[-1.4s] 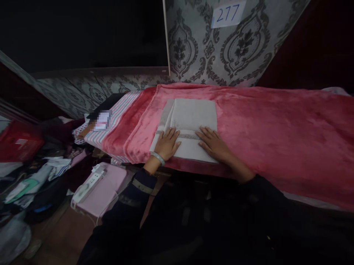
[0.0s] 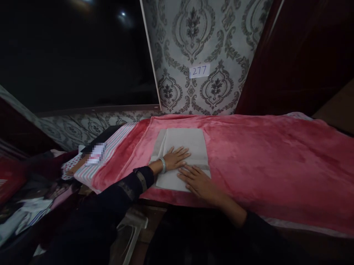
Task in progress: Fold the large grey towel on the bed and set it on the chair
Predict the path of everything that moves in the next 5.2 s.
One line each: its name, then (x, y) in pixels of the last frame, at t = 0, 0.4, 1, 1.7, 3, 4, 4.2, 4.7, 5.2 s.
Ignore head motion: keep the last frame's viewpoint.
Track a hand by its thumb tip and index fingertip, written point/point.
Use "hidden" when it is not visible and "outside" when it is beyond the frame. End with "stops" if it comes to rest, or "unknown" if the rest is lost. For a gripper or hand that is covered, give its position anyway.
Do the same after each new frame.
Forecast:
left hand: (186, 163)/(191, 155) (181, 145)/(184, 138) (187, 140)/(189, 135) (200, 137)/(202, 131) (178, 134)/(174, 129) (169, 185)/(168, 168) (168, 185)/(168, 169) (168, 184)/(168, 169) (165, 181)/(166, 168)
right hand: (185, 186)/(176, 177) (185, 186)/(176, 176) (185, 183)/(176, 175) (186, 183)/(176, 170) (186, 185)/(177, 175) (161, 143)/(159, 139) (162, 139)/(160, 135) (157, 157)/(152, 153) (158, 138)/(155, 135)

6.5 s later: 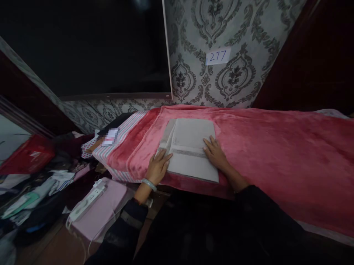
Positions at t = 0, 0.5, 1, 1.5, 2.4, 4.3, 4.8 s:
folded grey towel: (190, 146) (190, 146) (190, 146) (190, 146) (198, 132) (207, 140) (208, 141)
left hand: (167, 162)/(171, 154) (150, 161)/(161, 151) (157, 155)/(165, 148) (162, 154)/(170, 148) (168, 130)/(171, 122) (180, 146)/(181, 145) (181, 158)/(181, 145)
right hand: (203, 148)/(202, 140) (219, 163)/(211, 151) (218, 163)/(205, 152) (216, 162)/(203, 156) (227, 138)/(222, 136) (243, 166)/(238, 153) (244, 170)/(240, 156)

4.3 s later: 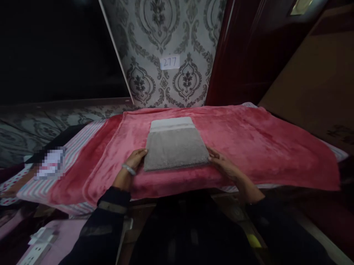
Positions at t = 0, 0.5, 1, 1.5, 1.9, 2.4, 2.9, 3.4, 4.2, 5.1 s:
left hand: (150, 154)/(151, 153) (152, 168)/(151, 154) (149, 169)/(154, 157) (144, 170)/(150, 160) (143, 170)/(147, 158) (145, 171)/(148, 158) (172, 167)/(176, 160) (155, 167)/(161, 157) (146, 166)/(154, 156) (145, 156)/(141, 149)
right hand: (206, 159)/(201, 148) (208, 162)/(203, 150) (207, 163)/(201, 151) (208, 164)/(200, 153) (207, 164)/(201, 152) (209, 163)/(203, 151) (205, 163)/(207, 157) (192, 171)/(193, 171) (194, 166)/(200, 169) (206, 164)/(203, 156)

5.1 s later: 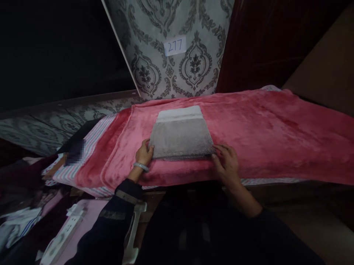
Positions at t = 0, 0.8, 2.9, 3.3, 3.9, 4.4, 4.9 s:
folded grey towel: (181, 132) (178, 134) (189, 136) (190, 132) (190, 132) (189, 135) (189, 135)
left hand: (152, 146)/(149, 140) (150, 147)/(146, 140) (162, 121)/(163, 123) (162, 120)/(161, 123) (163, 119)/(161, 123) (170, 123)/(166, 113) (171, 129)/(163, 123)
right hand: (213, 154)/(211, 146) (207, 153)/(205, 144) (200, 109)/(201, 111) (198, 110)/(201, 111) (197, 112)/(196, 112) (190, 113)/(188, 105) (193, 118)/(192, 112)

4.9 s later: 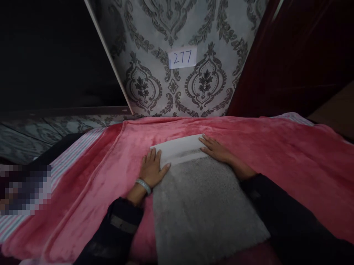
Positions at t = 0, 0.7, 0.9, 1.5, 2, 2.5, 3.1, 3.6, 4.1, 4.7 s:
folded grey towel: (198, 191) (198, 191) (198, 191) (198, 191) (198, 191) (202, 191) (200, 195) (225, 211) (251, 228) (210, 189)
left hand: (169, 164)/(160, 152) (180, 173)/(179, 155) (179, 173)/(178, 155) (202, 226)/(207, 196) (196, 245)/(211, 222) outside/(199, 241) (158, 230)/(154, 200) (169, 181)/(166, 166) (199, 168)/(193, 168) (149, 175)/(147, 170)
right hand: (200, 148)/(198, 139) (187, 166)/(184, 151) (195, 163)/(192, 150) (272, 212)/(255, 195) (271, 221)/(265, 208) (261, 236)/(249, 225) (236, 230)/(236, 207) unknown

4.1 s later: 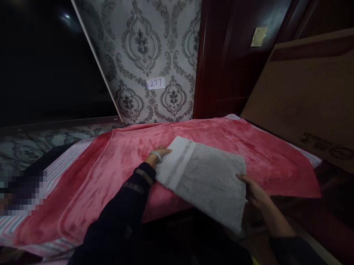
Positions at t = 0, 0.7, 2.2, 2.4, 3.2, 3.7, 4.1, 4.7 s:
folded grey towel: (204, 177) (176, 155) (176, 156) (178, 162) (179, 160) stops
left hand: (173, 151)/(170, 152) (140, 148)/(139, 148) (161, 177)/(158, 173) (160, 191)/(161, 189) (184, 185)/(185, 167) (184, 184)/(184, 167) (172, 179)/(170, 163) (171, 179)/(169, 163)
right hand: (234, 176)/(234, 174) (202, 133)/(198, 131) (182, 124)/(182, 120) (180, 139)/(179, 135) (181, 141)/(178, 136) (177, 141)/(175, 135) (167, 146)/(163, 141) (169, 137)/(167, 132)

